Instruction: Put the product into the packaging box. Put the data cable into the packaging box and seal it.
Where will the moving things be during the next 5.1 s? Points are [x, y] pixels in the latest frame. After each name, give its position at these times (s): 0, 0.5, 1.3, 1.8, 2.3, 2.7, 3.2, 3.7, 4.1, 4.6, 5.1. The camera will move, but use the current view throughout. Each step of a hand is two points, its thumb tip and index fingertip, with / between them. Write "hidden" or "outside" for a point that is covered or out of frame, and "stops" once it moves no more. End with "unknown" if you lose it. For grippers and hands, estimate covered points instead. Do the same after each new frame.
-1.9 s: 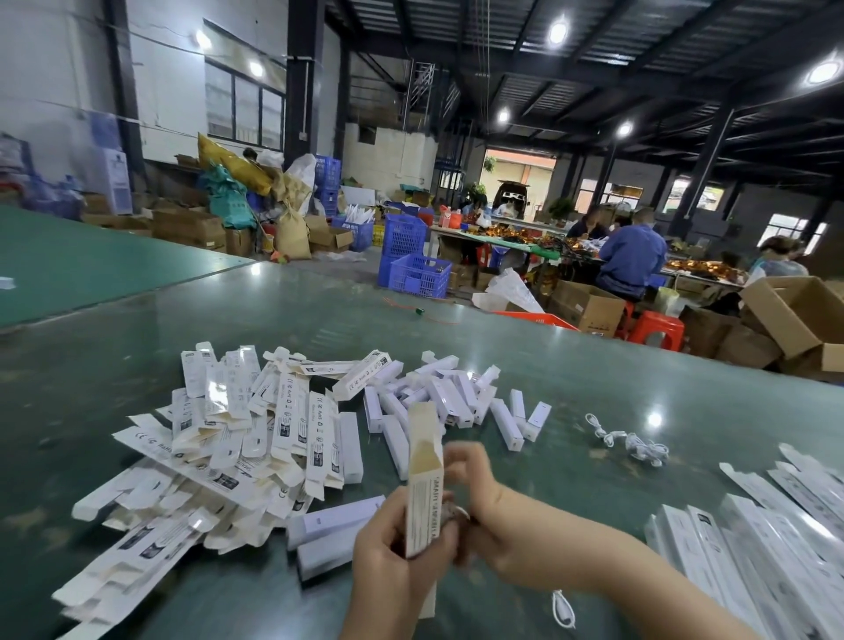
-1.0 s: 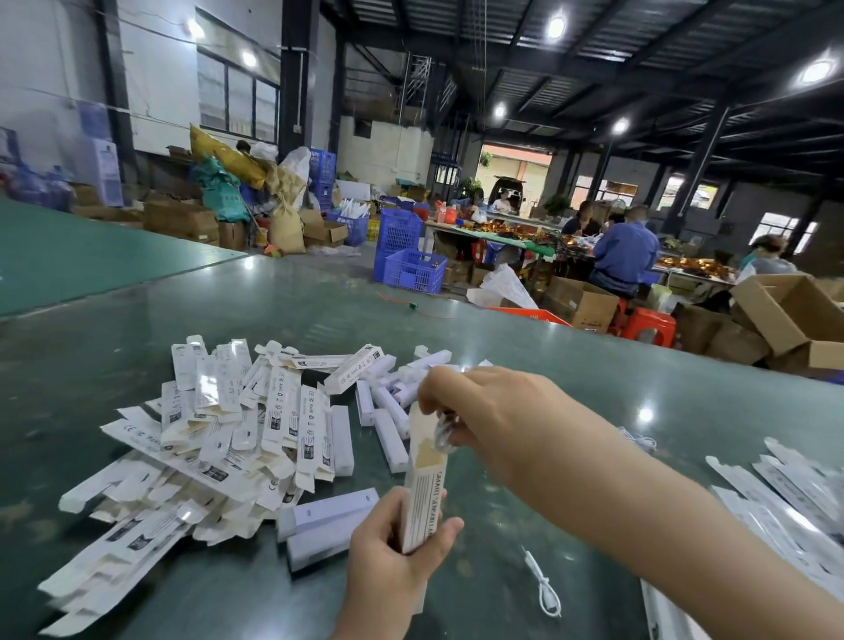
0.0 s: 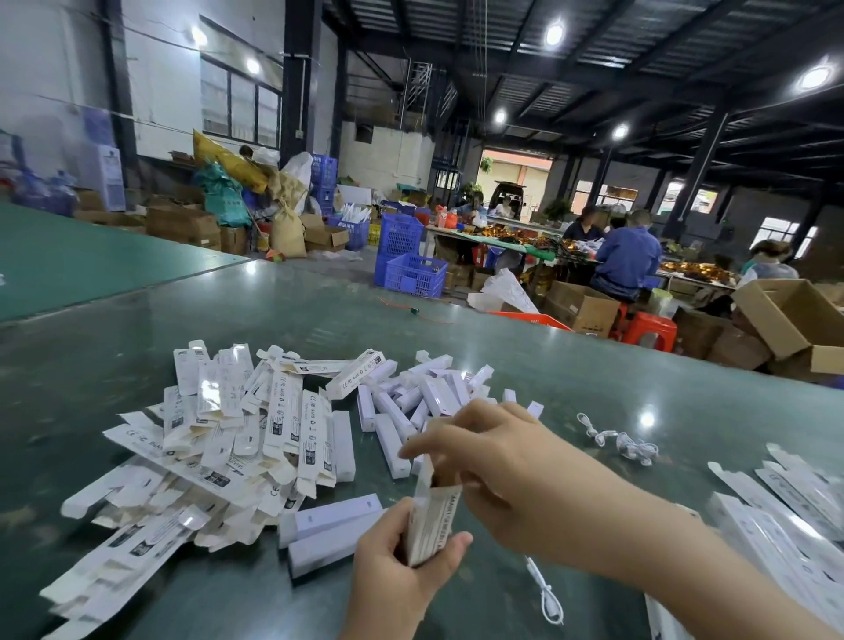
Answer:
white printed packaging box: [431, 520] [425, 518] [421, 515] [415, 513] [412, 512] [416, 510] [675, 515] [712, 556] [692, 555] stops
left hand: [471, 550]/[452, 527] [443, 539]/[405, 466] [446, 532]/[400, 452] [446, 533]/[403, 456] [439, 527]/[398, 451] [446, 527]/[403, 453] [411, 520]/[406, 451] [408, 515]/[414, 437] [379, 519]/[363, 444] [378, 520]/[357, 466] [369, 515]/[338, 470]
right hand: [469, 468]/[393, 443] [505, 475]/[455, 450] [433, 451]/[427, 437] [422, 460]/[413, 450] [418, 455]/[411, 453] [417, 486]/[407, 473] [636, 437]/[621, 433] [723, 497]/[666, 487] [713, 512]/[678, 487] [388, 445]/[371, 423] [304, 458]/[325, 435]

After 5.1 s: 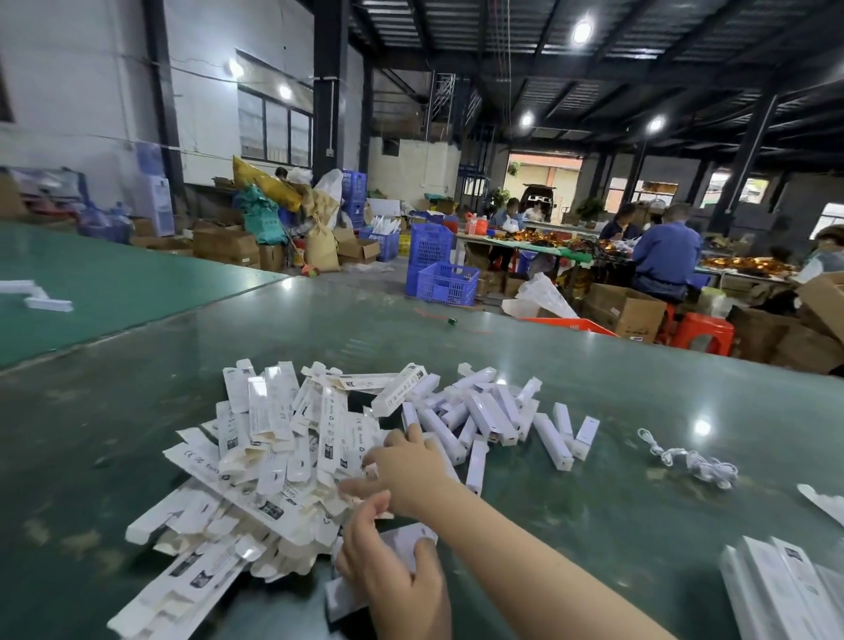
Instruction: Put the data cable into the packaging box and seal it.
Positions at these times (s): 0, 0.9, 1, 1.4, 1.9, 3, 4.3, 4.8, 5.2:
white printed packaging box: [356, 451] [428, 519] [447, 520] [459, 522] [450, 537] [444, 554] [456, 526] [465, 487] [481, 475]
left hand: [426, 548]/[390, 497] [456, 510]/[441, 488] [474, 517]/[466, 498] [466, 541]/[475, 531] [466, 532]/[422, 476] [462, 527]/[426, 509] [454, 513]/[399, 530] [486, 546]/[437, 472] [498, 534]/[498, 520]
right hand: [353, 481]/[372, 456] [461, 501]/[452, 487] [464, 486]/[456, 447] [434, 518]/[443, 465] [450, 521]/[457, 477] [440, 530]/[419, 514] [467, 490]/[469, 460] [512, 465]/[491, 468] [559, 461]/[564, 460]

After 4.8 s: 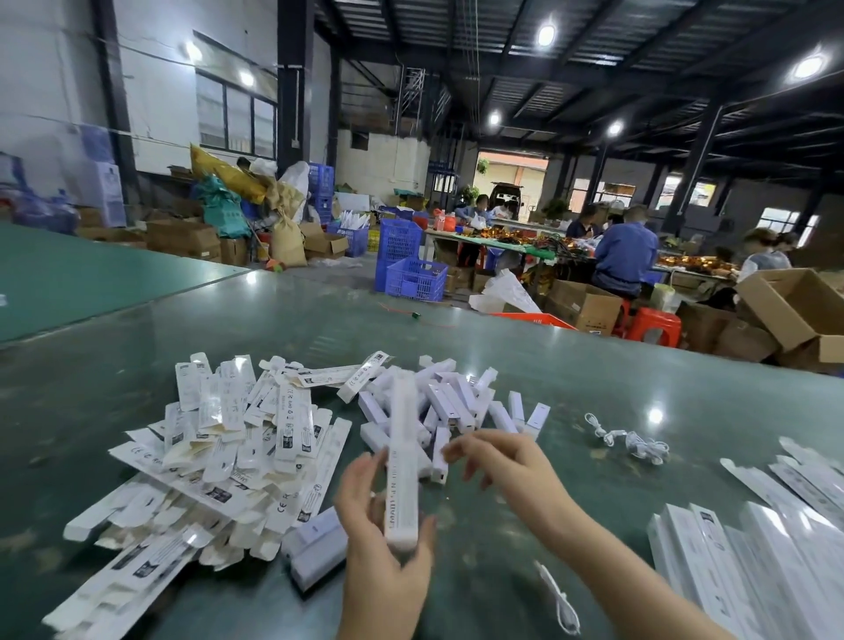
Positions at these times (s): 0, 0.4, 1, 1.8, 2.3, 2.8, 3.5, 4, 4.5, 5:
white printed packaging box: [402, 462] [418, 454] [428, 479] [428, 497] [416, 510] [412, 510] [422, 517] [418, 516] stops
white rectangular light bar: [502, 418] [503, 424] [525, 472] [526, 508] [489, 412] [450, 431] hidden hidden hidden hidden
left hand: [433, 523]/[384, 453] [441, 509]/[441, 496] [456, 533]/[419, 461] [458, 544]/[438, 520] [437, 539]/[436, 548] [437, 542]/[433, 541] [448, 533]/[438, 530] unknown
right hand: [457, 445]/[438, 449] [509, 445]/[515, 444] [530, 429]/[511, 403] [517, 476]/[502, 438] [505, 356]/[487, 319] [428, 385]/[414, 349] [497, 504]/[421, 475] [602, 450]/[606, 441] [565, 433]/[577, 448] [561, 507]/[551, 469]

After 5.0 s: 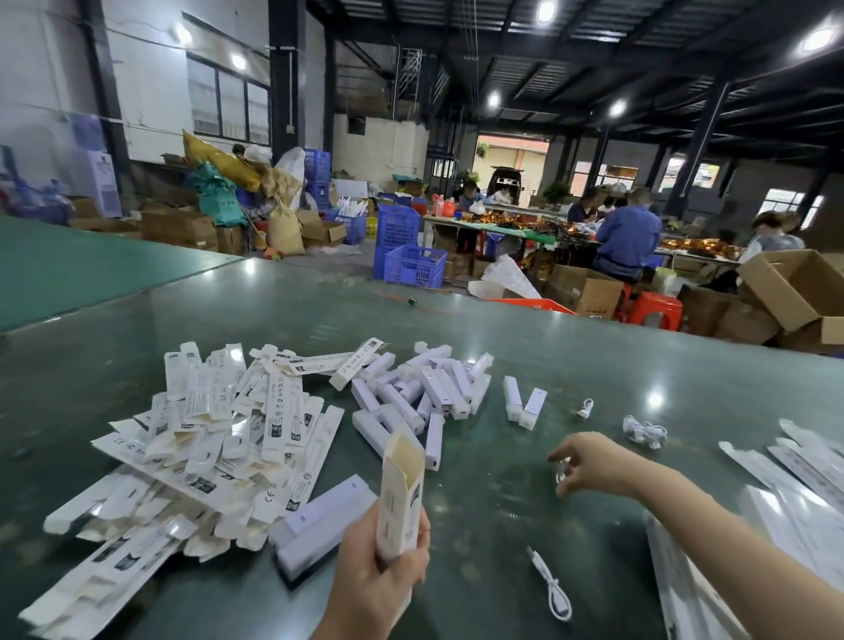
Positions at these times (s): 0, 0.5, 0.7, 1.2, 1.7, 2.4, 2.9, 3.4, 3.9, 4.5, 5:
white printed packaging box: [400, 501] [397, 503] [400, 502] [402, 510] [403, 507] [398, 504] [396, 514] [381, 520] [372, 513] [380, 526] [378, 522]
coiled white data cable: [562, 471] [557, 475] [529, 447] [387, 475] [419, 441] [412, 431] hidden hidden hidden hidden hidden
left hand: [431, 556]/[422, 539] [426, 552]/[421, 533] [427, 553]/[423, 530] [428, 553]/[424, 532] [419, 556]/[426, 538] [417, 559]/[425, 530] [416, 556]/[421, 495] [413, 546]/[418, 496] [406, 511]/[378, 456] [414, 507]/[394, 455] [417, 513]/[362, 457]
right hand: [556, 492]/[547, 454] [570, 476]/[552, 460] [541, 450]/[528, 438] [439, 459]/[399, 467] [452, 431]/[392, 432] [429, 422]/[375, 399] [428, 451]/[366, 447] [460, 503]/[369, 451] [463, 500]/[388, 451] [411, 438]/[395, 423] [387, 451]/[374, 460]

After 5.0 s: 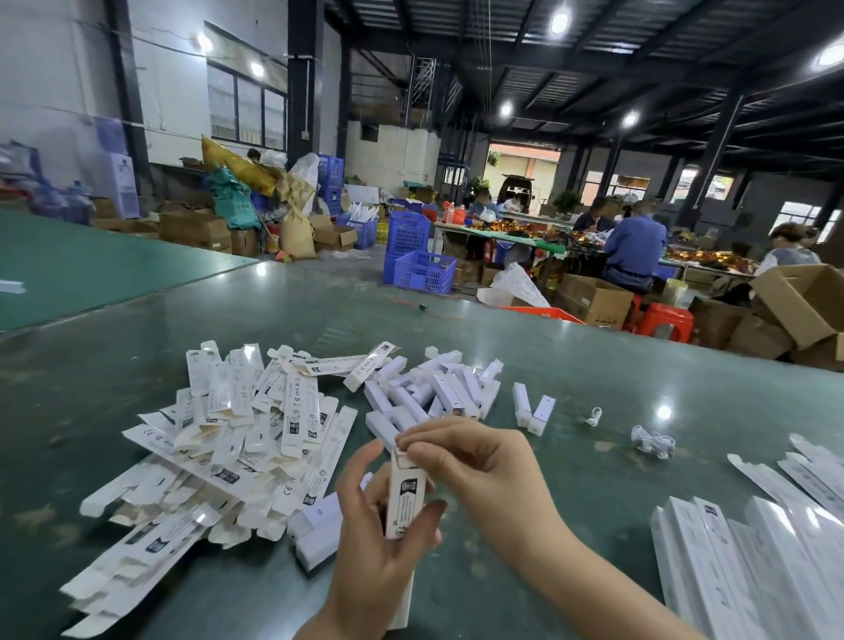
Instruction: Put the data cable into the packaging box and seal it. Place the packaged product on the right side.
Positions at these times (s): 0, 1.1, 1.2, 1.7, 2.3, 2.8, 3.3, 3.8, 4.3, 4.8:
white printed packaging box: [405, 508] [756, 542] stops
white printed packaging box: [293, 414] [293, 414] [293, 414] [293, 393] [323, 434] [396, 463] [448, 460] [452, 482] [453, 504] [430, 507]
left hand: [433, 508]/[383, 452] [379, 522]/[385, 495] [367, 516]/[372, 482] [328, 487]/[318, 455] [360, 480]/[318, 417] [381, 467]/[392, 404] [437, 463]/[382, 392] [417, 473]/[418, 418] [423, 460]/[408, 436] [404, 446]/[381, 442]
right hand: [406, 448]/[395, 455] [669, 458]/[679, 451] [594, 427]/[592, 413] [297, 438]/[299, 431] [335, 414]/[336, 377] [390, 507]/[369, 414] [384, 486]/[391, 476] [417, 445]/[401, 414] [420, 429]/[404, 430] [409, 446]/[377, 440]

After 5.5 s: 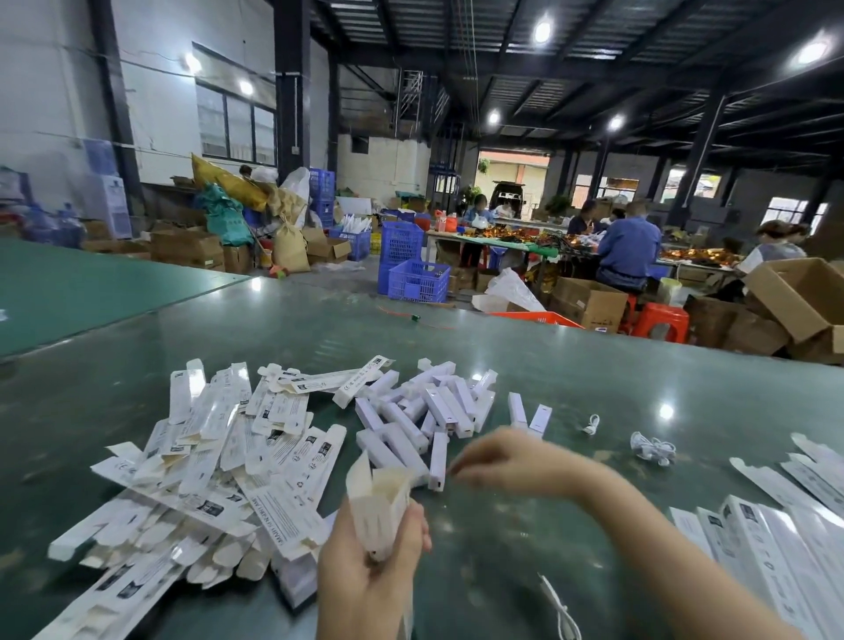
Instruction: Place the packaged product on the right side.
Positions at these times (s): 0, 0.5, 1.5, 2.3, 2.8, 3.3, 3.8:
white printed packaging box: [380, 521] [412, 516] [415, 535] [408, 521] [396, 532] [419, 529] [427, 541]
white rectangular light bar: [539, 421] [516, 441] [420, 426] hidden hidden hidden hidden
coiled white data cable: [591, 425] [591, 425] [591, 425] [586, 430] [567, 461] [486, 404] [408, 492]
left hand: [434, 516]/[415, 503] [457, 535]/[435, 474] [441, 539]/[454, 534] [448, 527]/[419, 503] [438, 530]/[392, 494] [464, 545]/[404, 514] [475, 550]/[409, 513]
right hand: [457, 473]/[440, 475] [534, 440]/[508, 422] [426, 420]/[419, 367] [591, 436]/[591, 437] [565, 451]/[571, 467] [493, 396]/[487, 402] [418, 456]/[403, 478]

